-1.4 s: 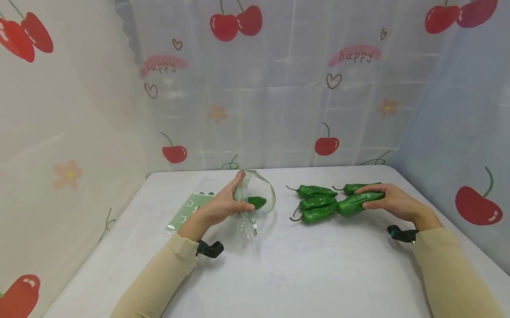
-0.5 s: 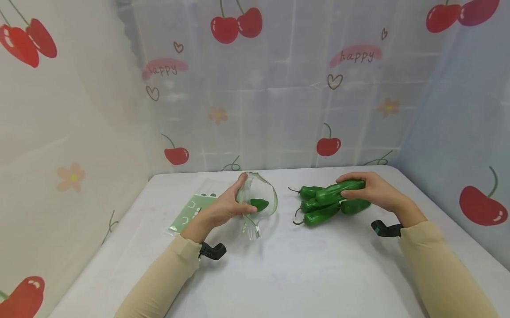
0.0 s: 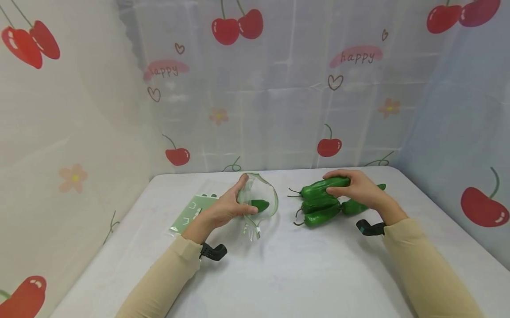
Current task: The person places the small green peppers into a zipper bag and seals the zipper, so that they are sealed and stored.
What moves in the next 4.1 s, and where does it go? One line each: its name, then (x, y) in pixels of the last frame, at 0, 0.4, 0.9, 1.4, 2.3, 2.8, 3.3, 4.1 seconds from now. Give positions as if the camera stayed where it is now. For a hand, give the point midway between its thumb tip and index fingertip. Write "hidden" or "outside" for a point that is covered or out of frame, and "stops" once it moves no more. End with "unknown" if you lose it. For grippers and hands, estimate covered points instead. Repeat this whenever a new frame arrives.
green pepper: (324, 187) (313, 186) (304, 186) (293, 186) (282, 185) (274, 188) (269, 191) (265, 191)
right hand: (327, 185) (317, 184) (307, 183) (296, 183) (285, 183) (278, 186) (274, 189) (272, 187)

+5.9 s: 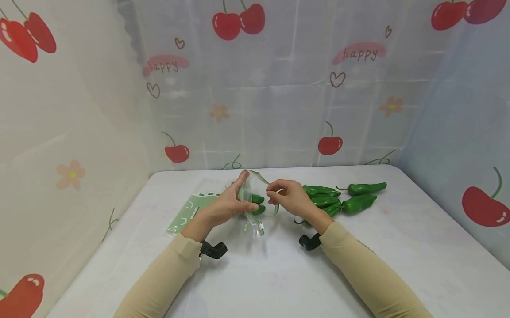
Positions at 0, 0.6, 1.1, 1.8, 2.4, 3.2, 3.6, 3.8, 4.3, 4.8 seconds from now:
right hand: (269, 194) (268, 194) (275, 193) (294, 191) (312, 187) (337, 183) (348, 185) (351, 186) (357, 193) (358, 199)

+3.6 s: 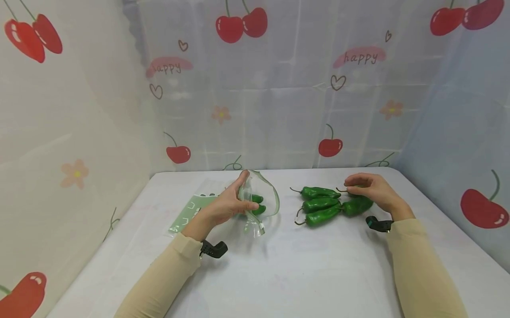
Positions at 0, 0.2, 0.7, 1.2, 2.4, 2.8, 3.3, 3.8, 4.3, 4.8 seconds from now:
green pepper: (358, 206) (358, 206) (358, 206) (357, 205) (359, 205) (359, 205) (359, 205) (359, 198) (356, 194) (350, 187)
right hand: (348, 186) (351, 187) (357, 195) (358, 200) (360, 207) (360, 206) (362, 205) (362, 199) (358, 193) (353, 186)

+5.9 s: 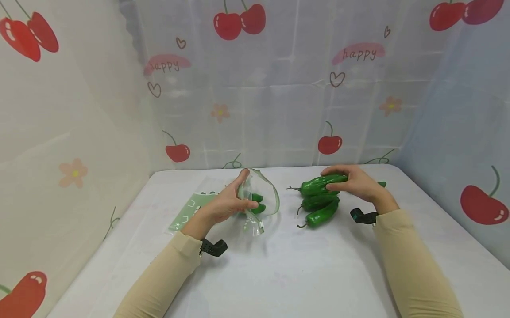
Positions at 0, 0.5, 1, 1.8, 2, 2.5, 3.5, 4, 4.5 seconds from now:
green pepper: (322, 184) (310, 186) (299, 187) (288, 191) (286, 193) (283, 198) (273, 205) (271, 206) (267, 207)
right hand: (326, 182) (313, 184) (302, 186) (291, 191) (289, 192) (286, 198) (282, 201) stops

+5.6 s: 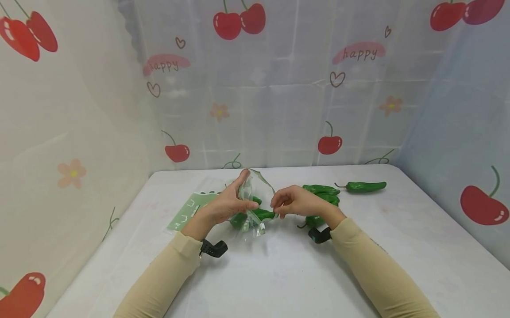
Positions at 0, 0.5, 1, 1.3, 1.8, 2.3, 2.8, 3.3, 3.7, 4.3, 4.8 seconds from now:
right hand: (276, 211) (272, 214) (269, 214) (270, 211) (283, 200) (297, 196) (314, 197) (325, 202) (329, 207) (330, 213) (331, 216)

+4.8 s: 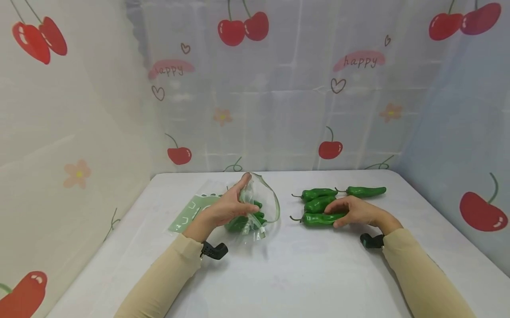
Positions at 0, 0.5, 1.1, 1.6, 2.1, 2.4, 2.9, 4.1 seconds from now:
green pepper: (322, 219) (324, 218) (324, 216) (321, 206) (316, 198) (309, 196) (301, 194) (282, 195)
right hand: (332, 219) (332, 219) (331, 214) (327, 202) (319, 196) (314, 195) (306, 193) (288, 194)

